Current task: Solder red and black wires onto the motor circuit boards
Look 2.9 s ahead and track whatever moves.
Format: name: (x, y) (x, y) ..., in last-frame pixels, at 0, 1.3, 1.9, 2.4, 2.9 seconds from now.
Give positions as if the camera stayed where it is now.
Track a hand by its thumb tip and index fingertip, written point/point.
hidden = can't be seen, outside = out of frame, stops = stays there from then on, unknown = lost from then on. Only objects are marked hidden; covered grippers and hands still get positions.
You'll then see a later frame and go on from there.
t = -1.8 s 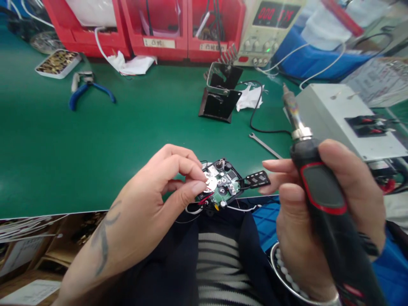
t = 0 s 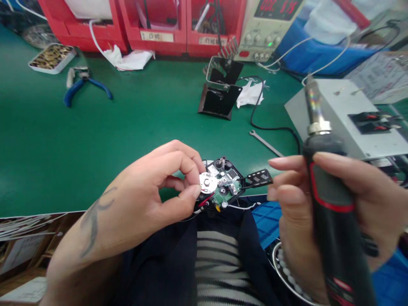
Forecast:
black and red soldering iron: (329, 183) (299, 177) (316, 212) (308, 207) (313, 209)
left hand: (195, 186)/(195, 197) (204, 169)/(199, 184) (205, 170)/(200, 178) stops
right hand: (262, 188)/(306, 151) (256, 184)/(293, 143) (344, 208)/(324, 156) (352, 224)/(346, 189) (383, 222)/(326, 179)

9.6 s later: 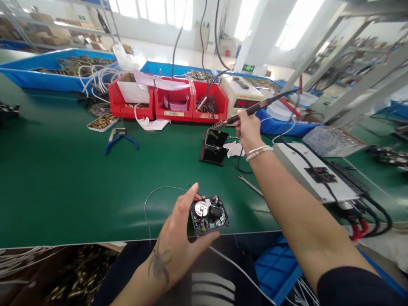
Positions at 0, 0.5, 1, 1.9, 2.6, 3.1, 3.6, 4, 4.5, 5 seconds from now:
black and red soldering iron: hidden (245, 216) (262, 227) (239, 224) (239, 220) (246, 223) (234, 231) (230, 232) (239, 228) (239, 221)
motor circuit board assembly with wires: (208, 214) (214, 221) (216, 219) (211, 217) (214, 217) (215, 216) (213, 218) (212, 219) (214, 218) (219, 219)
left hand: (209, 226)/(197, 185) (219, 228)/(212, 189) (217, 229)/(205, 185) (211, 230)/(213, 224) (200, 218)/(204, 222) (207, 224)/(213, 221) (201, 218)/(204, 227) (200, 220)/(203, 229) (200, 217)/(201, 227) (203, 225)/(211, 227)

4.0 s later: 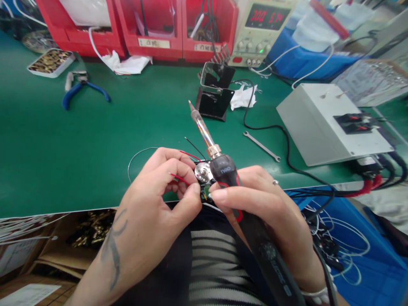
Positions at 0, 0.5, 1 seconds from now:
black and red soldering iron: (235, 196) (249, 190) (250, 182)
motor circuit board assembly with wires: (210, 180) (212, 180) (219, 180)
left hand: (194, 183)/(197, 193) (194, 179)/(195, 190) (198, 188)/(208, 190)
right hand: (214, 212)/(213, 195) (223, 217)/(226, 187) (220, 196)/(223, 169)

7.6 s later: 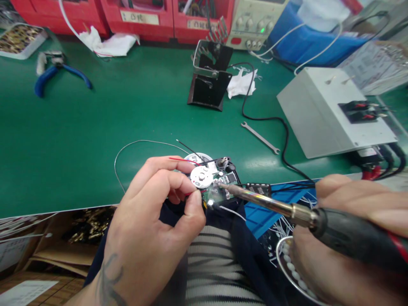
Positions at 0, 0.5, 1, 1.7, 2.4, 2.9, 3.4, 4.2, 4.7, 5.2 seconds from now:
black and red soldering iron: (297, 203) (286, 189) (282, 171) (344, 201) (308, 208) (321, 209) (313, 223) hidden hidden (331, 131)
motor circuit board assembly with wires: (215, 182) (215, 181) (210, 178) (209, 179) (209, 179) (209, 179) (209, 179) (208, 176) (211, 174) (215, 172)
thin silver solder wire: (124, 147) (124, 147) (121, 146) (121, 144) (153, 159) (153, 162) (149, 164) (123, 174) stops
left hand: (187, 188)/(194, 200) (188, 187)/(195, 199) (133, 201)/(136, 200) (142, 196)/(154, 200) (161, 182)/(170, 189) (158, 188)/(168, 195) (159, 195)/(168, 208) (168, 154)/(179, 152) unknown

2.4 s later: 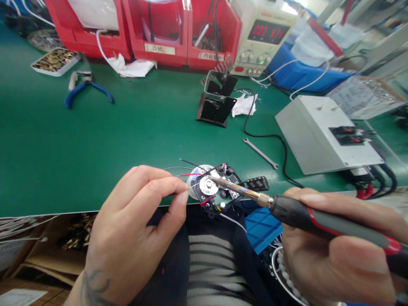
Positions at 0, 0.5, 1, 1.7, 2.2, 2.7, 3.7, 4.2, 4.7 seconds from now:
black and red soldering iron: (300, 216) (310, 217) (306, 230) hidden hidden (316, 156) (325, 214) (319, 214) hidden
motor circuit board assembly with wires: (217, 188) (217, 188) (217, 188) (216, 186) (219, 185) (222, 184) (227, 182) stops
thin silver solder wire: (167, 168) (165, 171) (161, 172) (136, 180) stops
left hand: (177, 190)/(185, 196) (174, 195)/(183, 201) (174, 201)/(183, 213) (183, 165)/(193, 164) unknown
right hand: (330, 235)/(353, 223) (374, 242)/(336, 196) (376, 269)/(316, 219) unknown

